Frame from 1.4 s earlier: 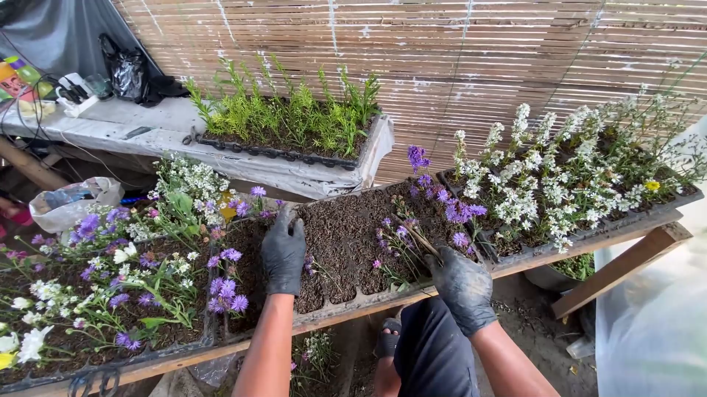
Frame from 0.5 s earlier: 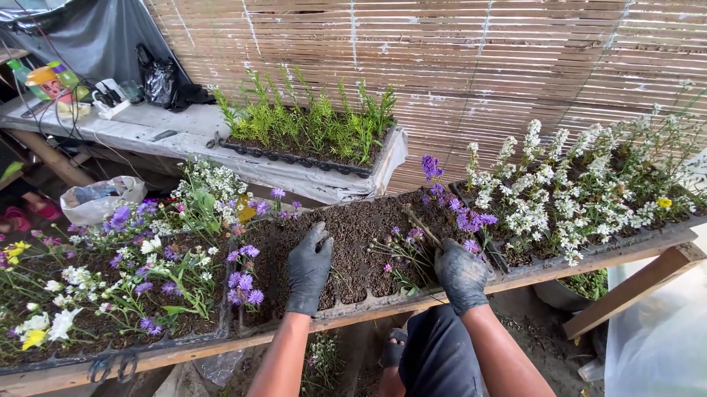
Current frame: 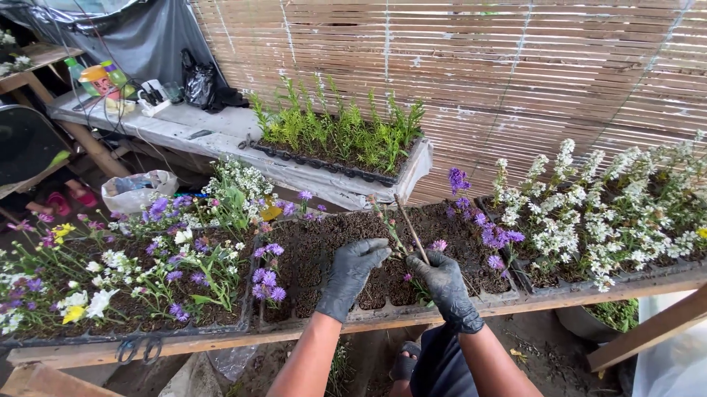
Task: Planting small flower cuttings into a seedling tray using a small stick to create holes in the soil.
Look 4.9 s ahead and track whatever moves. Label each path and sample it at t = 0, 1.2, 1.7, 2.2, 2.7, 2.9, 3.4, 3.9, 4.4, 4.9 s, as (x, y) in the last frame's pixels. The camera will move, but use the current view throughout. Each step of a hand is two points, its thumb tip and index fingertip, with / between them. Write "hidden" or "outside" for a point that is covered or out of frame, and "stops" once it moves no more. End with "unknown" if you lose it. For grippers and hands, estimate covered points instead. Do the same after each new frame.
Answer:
thin wooden stick: (412, 230) (375, 230) (375, 234) (378, 240) (360, 227) (357, 224) (353, 232) (363, 240) (373, 232) (353, 230)
cutting with reddish-pink buds: (384, 219) (329, 201) (336, 200) (335, 206) (332, 204) (338, 203) (342, 201) stops
left hand: (392, 250)/(388, 240) (336, 216)/(331, 212) (337, 216)/(333, 211) (336, 225)/(332, 220) (334, 223)/(332, 221) (331, 227)/(327, 221) (330, 230)/(329, 219) (326, 231)/(326, 228) (332, 229)/(323, 215) (325, 228)/(323, 214)
right hand: (404, 259)/(408, 258) (388, 245)/(389, 247) (389, 246)/(388, 249) (389, 251)/(389, 251) (377, 243)/(370, 236) (372, 242)/(365, 234) (373, 253)/(364, 242) (389, 250)/(380, 241) (388, 254)/(385, 244) (369, 252)/(365, 242)

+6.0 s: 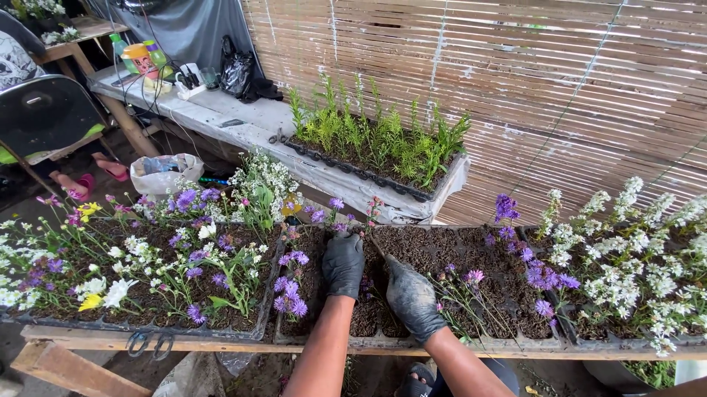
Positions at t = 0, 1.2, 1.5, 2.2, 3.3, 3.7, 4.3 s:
thin wooden stick: (378, 247) (392, 266) (399, 271) (390, 252) (376, 250) (376, 248) (386, 260)
right hand: (393, 275)/(386, 255) (424, 284)/(407, 265) (433, 289)/(414, 270) (425, 272)/(407, 254) (391, 274)/(383, 257) (395, 274)/(383, 253) (409, 290)/(396, 267)

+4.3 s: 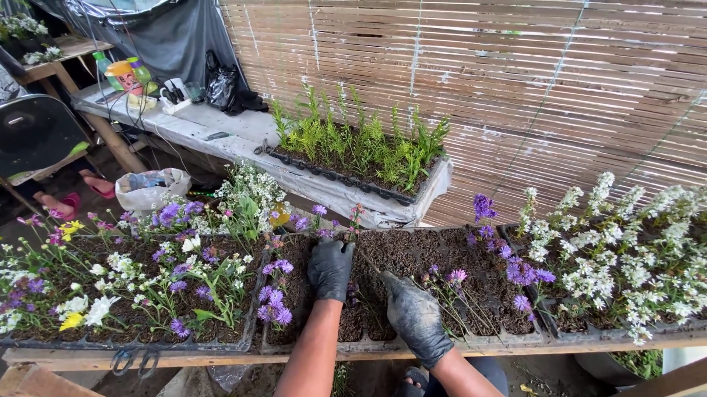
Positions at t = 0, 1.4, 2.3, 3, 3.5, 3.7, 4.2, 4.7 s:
thin wooden stick: (370, 264) (370, 264) (382, 265) (374, 251) (361, 256) (360, 255) (368, 247) (369, 249)
cutting with reddish-pink buds: (356, 216) (340, 215) (338, 214) (338, 214) (340, 214) (340, 213) (342, 212) (346, 213)
right hand: (393, 293)/(380, 270) (378, 306)/(378, 278) (413, 274)/(405, 264) (390, 279)/(379, 260) (376, 290)/(369, 263) (373, 283)/(366, 261) (384, 271)/(375, 252) (389, 285)/(381, 260)

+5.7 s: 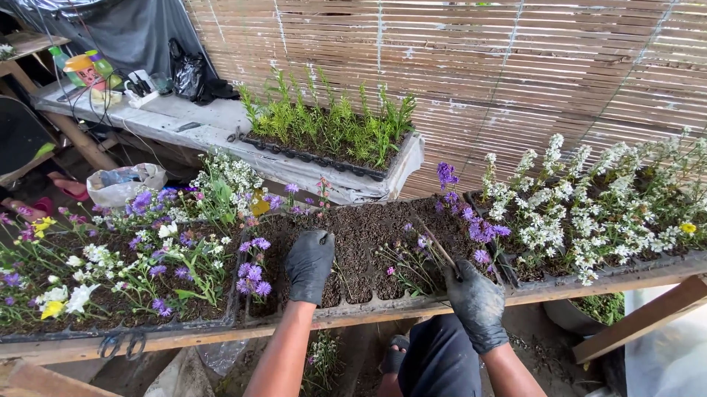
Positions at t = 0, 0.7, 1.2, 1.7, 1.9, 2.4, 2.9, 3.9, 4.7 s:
thin wooden stick: (435, 243) (417, 250) (427, 247) (397, 250) (391, 255) (394, 234) (399, 234) (393, 239) (384, 239)
cutting with dull mauve flowers: hidden (398, 256) (406, 249) (377, 240) (372, 238) (328, 202) (335, 200) (334, 203) (340, 209)
left hand: (332, 234)/(326, 236) (317, 259)/(313, 258) (353, 262)/(349, 258) (392, 273)/(389, 266) (387, 267)/(382, 260) (346, 214)/(339, 210) (347, 209)/(340, 219) (347, 214)/(341, 221) (339, 224)/(339, 212)
right hand: (445, 268)/(454, 270) (427, 276)/(434, 276) (429, 274)/(435, 276) (394, 276)/(397, 274) (387, 276)/(392, 276) (406, 255)/(404, 254) (411, 253)/(406, 257) (408, 255)/(406, 260) (401, 259)/(399, 261)

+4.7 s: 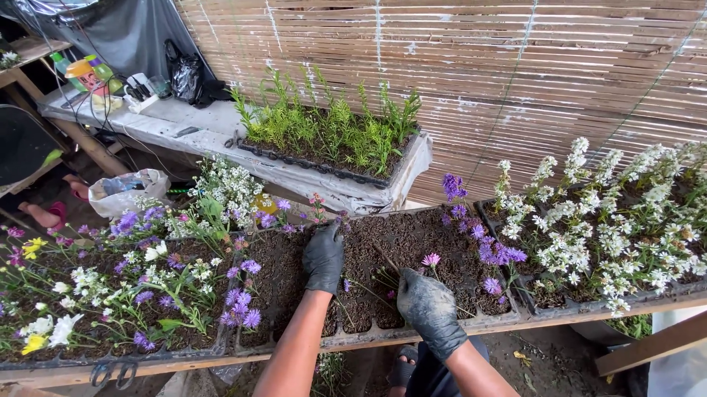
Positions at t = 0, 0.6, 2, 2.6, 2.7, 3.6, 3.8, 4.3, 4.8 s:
thin wooden stick: (387, 257) (380, 259) (365, 252) (373, 235) (371, 234) (363, 236) (360, 239) (404, 227) (427, 273)
left hand: (340, 236)/(339, 223) (337, 237)/(338, 222) (337, 236)/(334, 220) (349, 231)/(339, 219) (349, 230)/(340, 220) (346, 228)/(333, 216) (349, 228)/(336, 214) (343, 229)/(337, 220) (329, 261)/(322, 242)
right hand: (405, 280)/(403, 281) (405, 267)/(396, 259) (393, 265)/(381, 255) (393, 263)/(384, 246) (390, 257)/(382, 241) (382, 264)/(373, 246) (380, 269)/(370, 252) (420, 256)/(420, 251) (438, 299)/(447, 297)

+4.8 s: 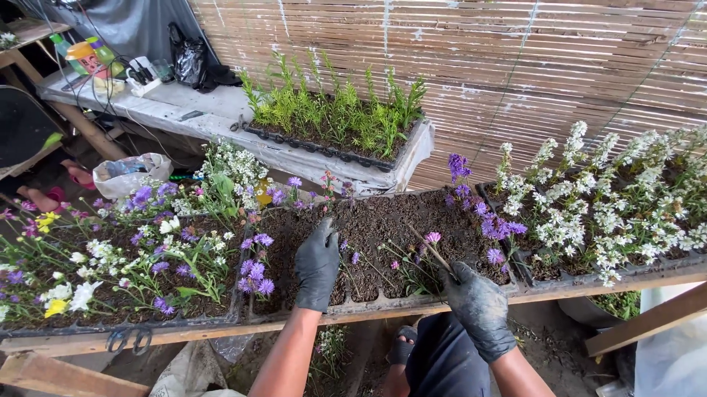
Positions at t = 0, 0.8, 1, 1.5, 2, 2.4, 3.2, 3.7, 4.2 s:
thin wooden stick: (430, 248) (373, 256) (381, 246) (408, 226) (419, 217) (418, 221) (409, 216) (401, 216) (387, 222)
cutting with small lavender flower: (360, 259) (360, 254) (365, 241) (372, 205) (373, 189) (374, 193) (374, 200) stops
left hand: (336, 235)/(331, 218) (351, 272)/(348, 263) (374, 264)/(368, 257) (383, 224)/(380, 220) (374, 193)/(370, 207) (374, 200)/(373, 204) (370, 210)/(364, 203) (367, 210)/(364, 193) (358, 219)/(353, 202)
right hand: (440, 270)/(447, 271) (382, 273)/(388, 275) (382, 272)/(389, 269) (406, 246)/(416, 248) (437, 240)/(435, 244) (434, 240)/(433, 244) (426, 235)/(420, 229) (418, 233)/(411, 226) (414, 241)/(403, 229)

